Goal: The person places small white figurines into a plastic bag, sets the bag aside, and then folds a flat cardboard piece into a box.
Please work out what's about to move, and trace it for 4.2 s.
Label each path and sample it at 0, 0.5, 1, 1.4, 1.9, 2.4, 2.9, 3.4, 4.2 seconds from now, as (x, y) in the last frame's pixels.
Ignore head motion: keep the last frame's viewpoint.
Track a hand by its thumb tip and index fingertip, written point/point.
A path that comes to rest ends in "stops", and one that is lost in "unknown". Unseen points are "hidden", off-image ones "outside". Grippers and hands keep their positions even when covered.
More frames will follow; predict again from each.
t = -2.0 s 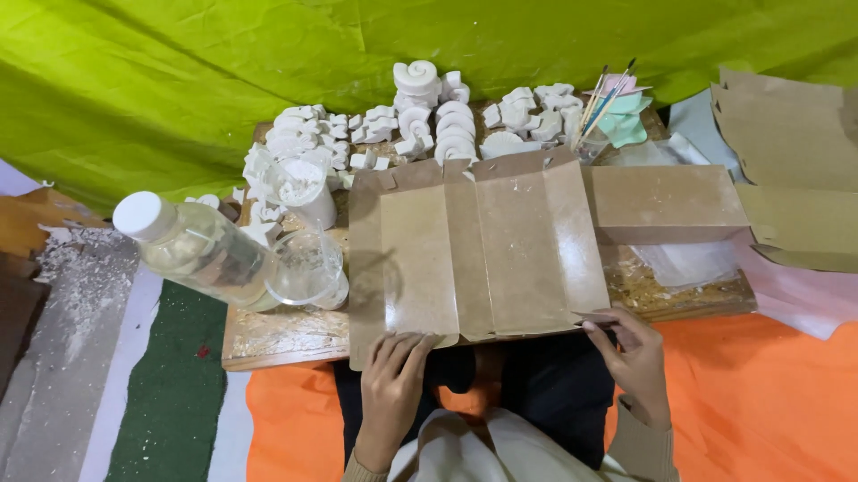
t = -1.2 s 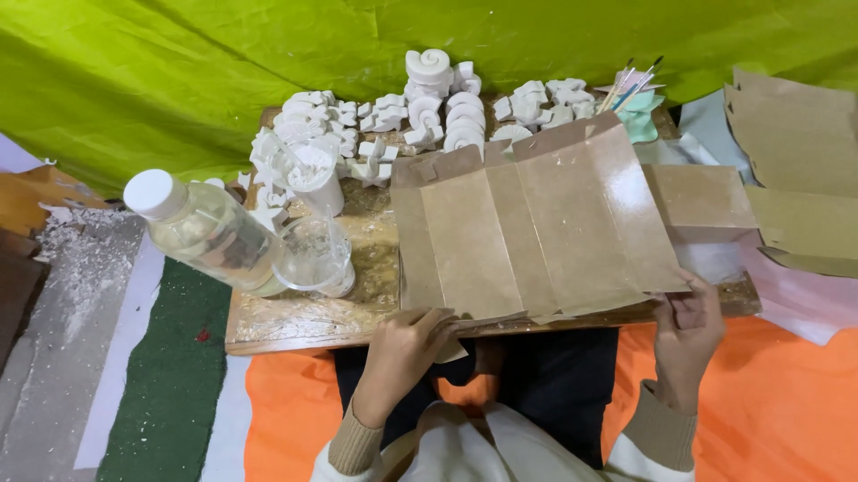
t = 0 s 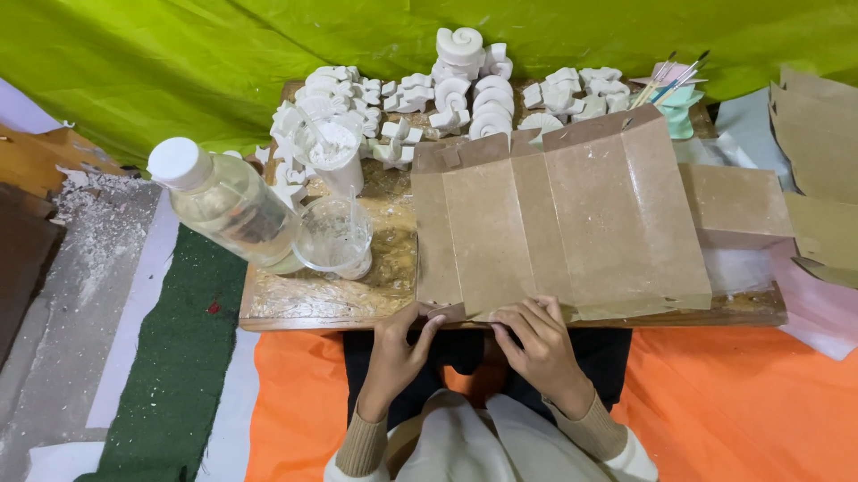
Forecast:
left hand: (442, 318)/(436, 318) (478, 317)/(484, 305) (478, 319)/(472, 308) (483, 319)/(481, 317) (476, 339)/(485, 318) (468, 336)/(486, 318) (474, 335)/(488, 320) (478, 336)/(487, 320) (482, 337)/(485, 326)
right hand: (495, 323)/(494, 318) (491, 342)/(490, 343) (494, 344)/(494, 353) (492, 345)/(493, 358) (492, 345)/(493, 357) (493, 344)/(494, 355) (491, 341)/(497, 351) (493, 340)/(497, 352) (495, 339)/(498, 342)

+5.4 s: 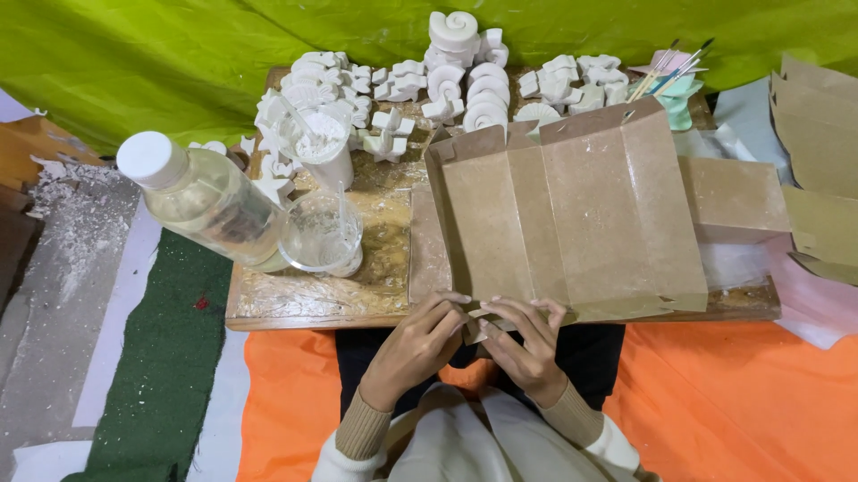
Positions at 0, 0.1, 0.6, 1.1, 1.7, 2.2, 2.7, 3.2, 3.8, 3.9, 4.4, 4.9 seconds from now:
unfolded brown cardboard box blank: (556, 220) (556, 220) (556, 219) (555, 219) (553, 220) (554, 220) (553, 221) (554, 222) (551, 221) (552, 219) (551, 220) (532, 215)
left hand: (458, 328)/(464, 319) (458, 328)/(462, 319) (458, 327)/(465, 316) (464, 324)/(468, 310) (481, 343)/(466, 317) (468, 331)/(468, 314) (469, 321)/(468, 317) (466, 318)/(473, 315) (460, 320)/(465, 320) (459, 319)/(465, 318) (467, 318)/(469, 310) (429, 304)/(434, 302)
right hand: (479, 328)/(477, 323) (479, 326)/(479, 325) (481, 324)/(478, 321) (482, 327)/(477, 325) (486, 332)/(487, 332) (488, 324)/(487, 326) (489, 319)/(481, 316) (489, 316)/(480, 309) (479, 318)/(473, 316) (483, 315)/(475, 316) (487, 327)/(488, 300) (554, 318)/(548, 307)

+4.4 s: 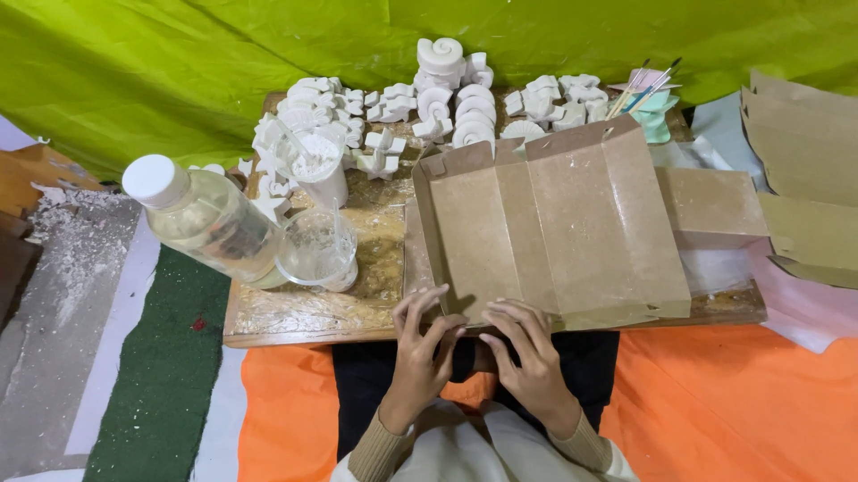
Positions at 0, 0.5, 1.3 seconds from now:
unfolded brown cardboard box blank: (540, 232) (522, 228) (506, 229)
left hand: (463, 330)/(464, 323) (425, 318)/(430, 315) (494, 323)/(498, 318)
right hand: (483, 338)/(483, 312) (548, 327)/(541, 317) (553, 324)/(568, 306)

